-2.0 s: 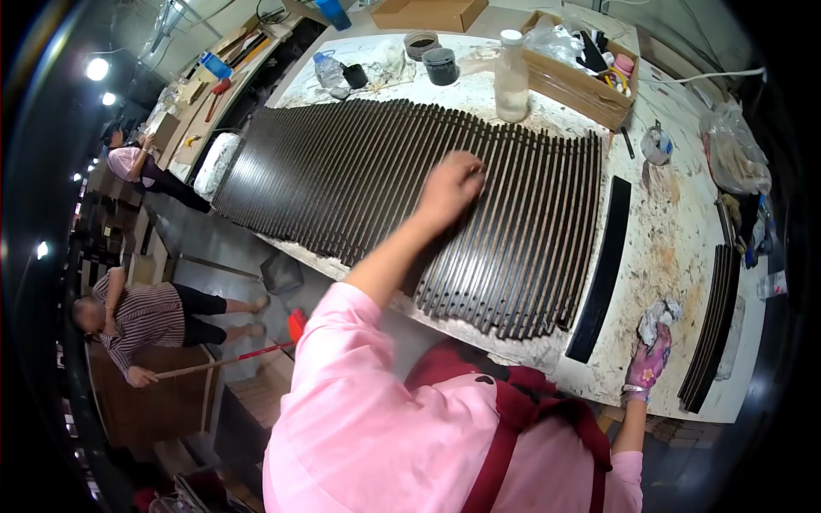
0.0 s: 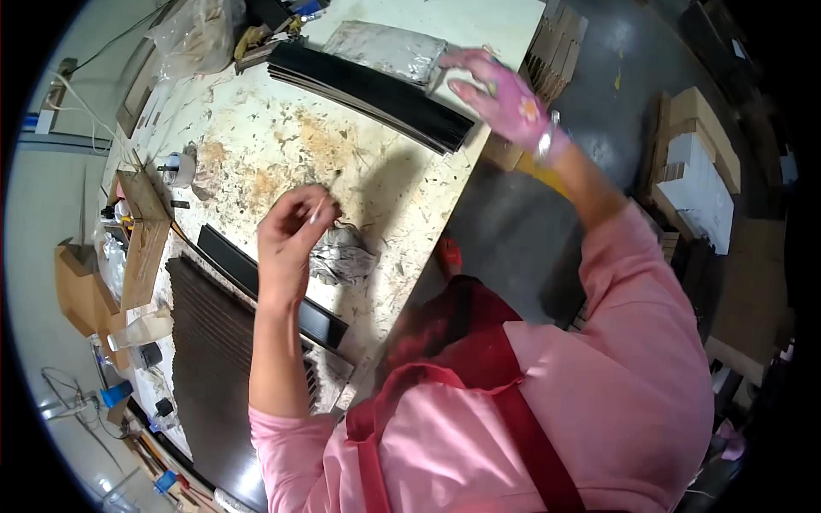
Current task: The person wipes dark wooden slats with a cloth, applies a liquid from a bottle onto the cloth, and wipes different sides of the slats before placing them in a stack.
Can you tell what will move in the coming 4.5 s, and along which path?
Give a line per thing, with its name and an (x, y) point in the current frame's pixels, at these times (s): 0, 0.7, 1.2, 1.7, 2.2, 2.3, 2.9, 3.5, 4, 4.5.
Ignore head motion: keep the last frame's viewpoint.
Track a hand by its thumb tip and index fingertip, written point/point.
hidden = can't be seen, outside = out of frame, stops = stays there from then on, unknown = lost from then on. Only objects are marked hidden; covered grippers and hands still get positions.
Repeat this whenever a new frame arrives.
stained white cloth: (341, 255) (341, 255) (341, 255) (341, 255) (341, 255) (341, 255) (290, 230) (285, 239) (498, 156) (421, 160)
cotton swab: (317, 210) (428, 133) (430, 135) (393, 143) (179, 380) (179, 404) hidden hidden hidden hidden
left hand: (318, 211)/(320, 200) (428, 130)/(426, 134) (433, 129)/(428, 138) (387, 136)/(388, 139) (177, 381)/(177, 379) (177, 405)/(177, 404) (164, 412)/(160, 415) (169, 300)/(163, 286) (401, 93)/(402, 66) (406, 97)/(407, 75)
right hand: (456, 84)/(447, 64) (397, 111)/(376, 100) (396, 112)/(375, 100) (399, 109)/(375, 96) (353, 178)/(323, 165) (336, 233)/(305, 220) (321, 241)/(306, 219) (321, 265)/(314, 235) (494, 181)/(503, 151) (437, 192)/(429, 162)

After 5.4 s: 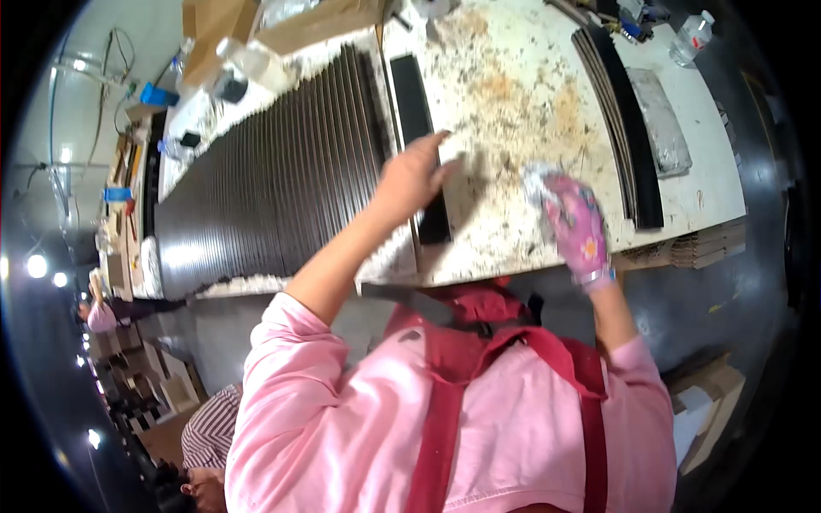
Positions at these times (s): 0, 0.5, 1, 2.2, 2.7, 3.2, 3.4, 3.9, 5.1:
stained white cloth: (540, 183) (505, 181) (498, 165) (519, 178) (511, 186) (511, 180) stops
dark wooden slat: (416, 128) (422, 135) (415, 163) (428, 148) (428, 148) (429, 134) (421, 137) (431, 142) (437, 138)
left hand: (454, 162)/(449, 134) (457, 221)/(437, 178) (414, 205)/(434, 218) (427, 192)/(438, 210) (431, 197)/(438, 208) (429, 185)/(434, 201) (426, 186)/(431, 199) (428, 187)/(437, 206) (467, 175)/(470, 188)
right hand: (550, 205)/(548, 187) (508, 200)/(507, 176) (492, 187)/(497, 172) (488, 208)/(500, 187) (488, 230)/(500, 194) (487, 222)/(499, 192) (488, 220)/(497, 192) (486, 224)/(496, 194) (479, 220)/(494, 201)

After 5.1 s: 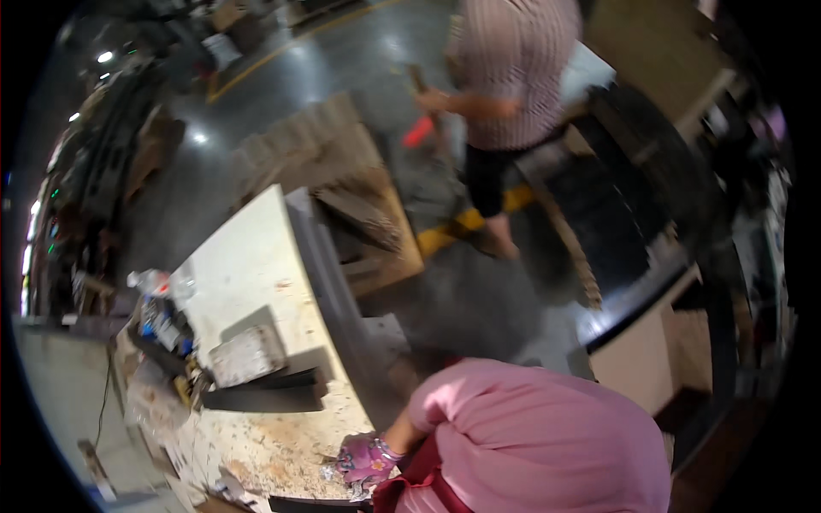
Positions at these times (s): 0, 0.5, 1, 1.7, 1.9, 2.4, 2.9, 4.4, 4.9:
stained white cloth: (333, 471) (327, 463) (336, 466) (337, 447) (311, 477) (274, 469) (281, 469) (273, 469) (276, 445)
dark wooden slat: (318, 507) (305, 503) (292, 498) (340, 484) (350, 485) (374, 486) (371, 479) (367, 469) (371, 478)
left hand: (339, 489)/(350, 482) (336, 478)/(347, 471) (361, 504)/(368, 495) (366, 512)/(368, 487) outside/(378, 493) outside/(413, 503) outside/(409, 500) (415, 496)/(409, 495) outside/(393, 499)
right hand: (368, 484)/(353, 473) (367, 478)/(346, 466) (376, 480)/(348, 471) (332, 441)/(328, 429) (313, 480)/(310, 469) (277, 474)/(273, 466) (284, 476)/(275, 473) (282, 473)/(284, 464) (259, 447)/(254, 444)

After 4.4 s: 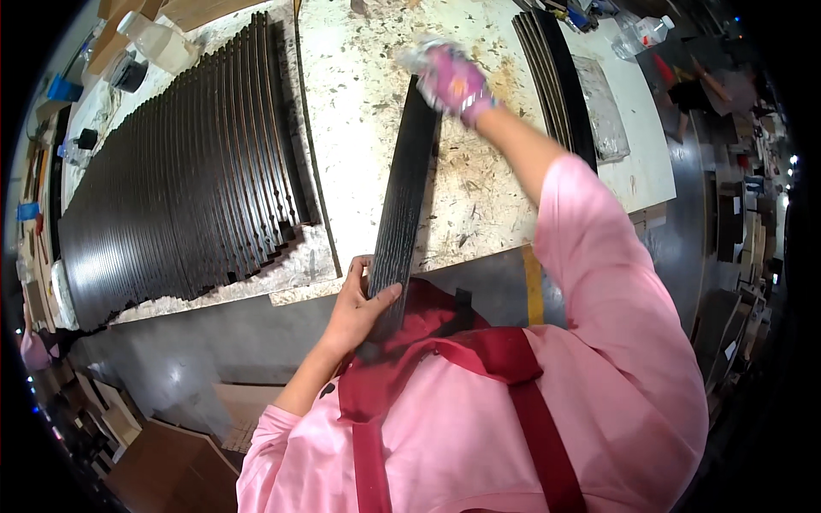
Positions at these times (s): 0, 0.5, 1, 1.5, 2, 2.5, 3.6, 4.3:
stained white cloth: (418, 59) (447, 74) (386, 128) (438, 102) (342, 157) (356, 155) (321, 168) (315, 102)
clear bottle of liquid with white cap: (159, 42) (159, 42) (159, 42) (159, 42) (159, 42) (159, 42) (164, 54) (210, 46)
dark wooden slat: (404, 199) (382, 198) (391, 193) (374, 192) (399, 82) stops
left hand: (397, 286)/(381, 266) (351, 242)/(385, 251) (357, 241)/(390, 248) (360, 224)/(341, 195) (272, 154)/(286, 135) (296, 137)/(322, 132) (176, 41)/(154, 37) (221, 69)/(261, 42)
right hand: (414, 72)/(422, 78) (453, 52)/(452, 43) (375, 166)/(373, 146) (451, 90)/(447, 98) (431, 154)/(420, 167) (411, 142)/(387, 133) (365, 173)/(330, 161) (334, 106)/(324, 90)

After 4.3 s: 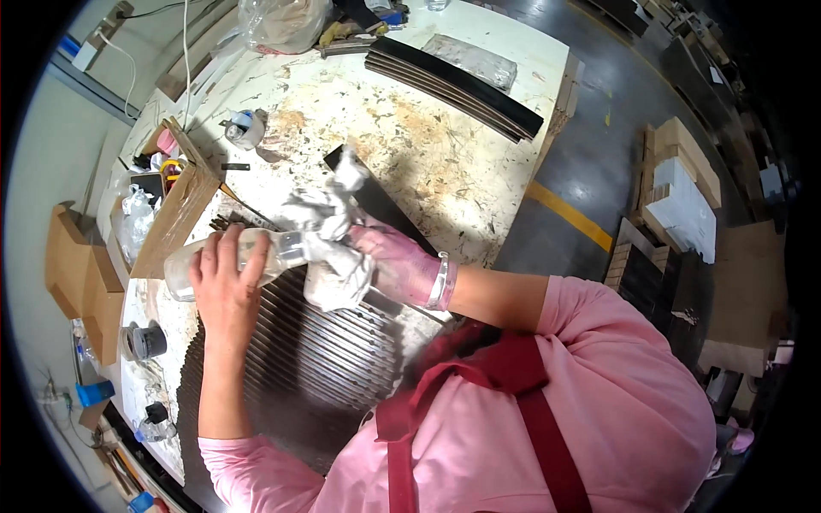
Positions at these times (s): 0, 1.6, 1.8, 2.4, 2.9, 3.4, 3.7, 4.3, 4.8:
stained white cloth: (331, 237) (479, 148) (421, 133) (338, 196) (367, 119) (413, 324) (321, 188) (327, 128) (453, 357)
clear bottle of liquid with white cap: (231, 260) (181, 280) (173, 285) stops
dark wooden slat: (382, 208) (382, 208) (392, 219) (399, 228) (396, 223) (383, 227) (407, 244) (393, 252) (396, 238)
dark wooden slat: hidden hidden hidden hidden hidden (383, 227) (412, 241) (391, 255) (390, 237)
left hand: (246, 271)/(261, 231) (190, 271)/(180, 258) (463, 304)/(462, 281) (465, 309)/(463, 283) (472, 290)/(443, 272) (468, 307)/(445, 305) (475, 300)/(433, 294) (425, 312)/(454, 303) (423, 296)/(428, 280)
right hand: (346, 228)/(328, 225) (505, 140)/(479, 135) (430, 145)/(420, 133) (353, 216)/(352, 184) (362, 111)/(358, 117) (435, 278)/(412, 267) (333, 184)/(332, 174) (316, 118)/(318, 119) (436, 311)/(421, 319)

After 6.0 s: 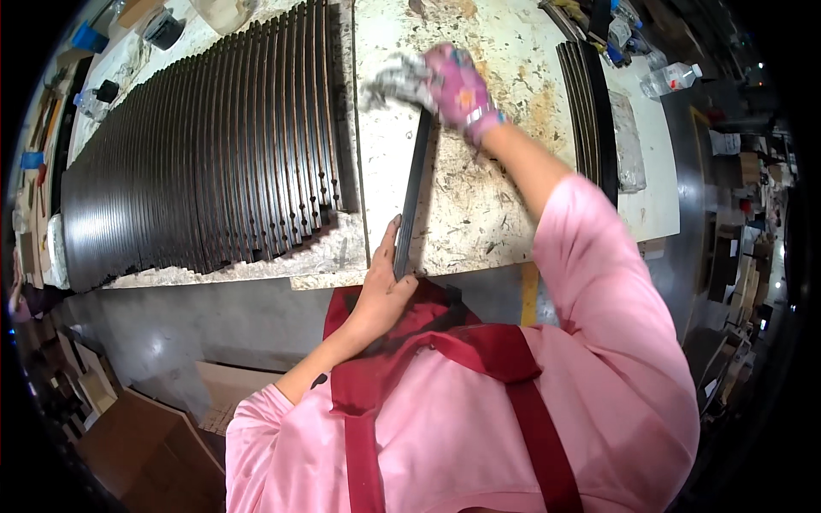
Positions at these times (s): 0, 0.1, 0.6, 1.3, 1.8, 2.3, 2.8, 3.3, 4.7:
stained white cloth: (402, 82) (403, 51) (388, 100) (459, 135) (443, 132) (454, 147) (434, 132) (444, 141) (444, 141)
dark wooden slat: (416, 173) (413, 171) (401, 204) (422, 127) (368, 82) stops
left hand: (413, 276)/(394, 220) (416, 271)/(394, 226) (377, 220)/(413, 235) (414, 151)/(422, 155) (155, 59)/(172, 50) (132, 88)/(130, 90) (127, 60)/(133, 53) (362, 9)/(371, 7) (597, 127)/(587, 129)
right hand: (414, 80)/(420, 69) (424, 50)/(429, 35) (412, 101)/(408, 88) (472, 135)/(475, 127) (471, 171)/(468, 144) (478, 189)/(476, 159) (449, 181)/(452, 170) (460, 195)/(476, 161) (611, 194)/(612, 177)

